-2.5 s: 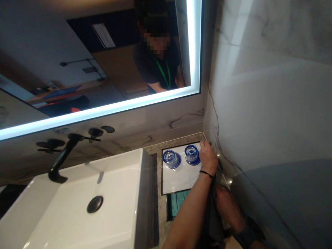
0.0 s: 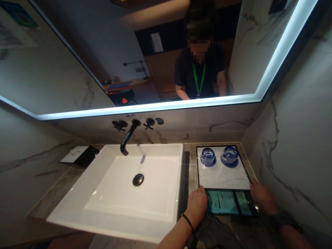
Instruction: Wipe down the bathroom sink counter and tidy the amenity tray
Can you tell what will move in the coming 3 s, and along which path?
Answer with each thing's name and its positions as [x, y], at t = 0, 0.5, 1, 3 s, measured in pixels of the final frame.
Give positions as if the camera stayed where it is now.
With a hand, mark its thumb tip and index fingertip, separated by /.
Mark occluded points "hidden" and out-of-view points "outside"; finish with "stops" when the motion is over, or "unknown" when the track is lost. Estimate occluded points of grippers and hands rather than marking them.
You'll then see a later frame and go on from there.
gray cleaning cloth: [215, 234] [212, 233] [197, 206] outside
left hand: [200, 195]/[202, 188] [201, 225]/[204, 220] [198, 228]/[202, 230] outside
right hand: [251, 184]/[247, 183] [213, 160]/[210, 148] [213, 159]/[211, 147] unknown

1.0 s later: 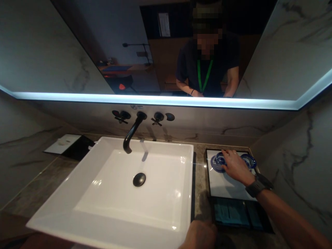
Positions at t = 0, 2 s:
gray cleaning cloth: [205, 213] outside
left hand: [208, 239]/[211, 240] outside

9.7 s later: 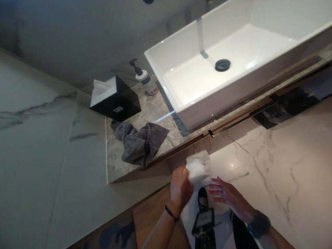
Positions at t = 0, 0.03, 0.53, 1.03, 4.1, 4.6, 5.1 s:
gray cleaning cloth: [141, 142] [141, 142] [141, 142] [141, 142] [141, 142] [141, 142] [155, 130]
white folded towel pack: [199, 169] [198, 171] [217, 196] [227, 236] [202, 174] hidden hidden
left hand: [184, 175]/[187, 170] [186, 179]/[189, 175] [208, 235]/[199, 195] outside unknown
right hand: [221, 182]/[216, 184] [220, 180]/[212, 183] [228, 205]/[218, 203] [249, 220]/[228, 211] [212, 171]/[212, 174] unknown

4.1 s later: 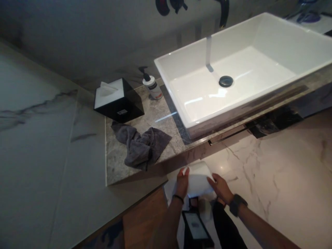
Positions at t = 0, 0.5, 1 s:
gray cleaning cloth: [142, 145] [142, 145] [158, 135]

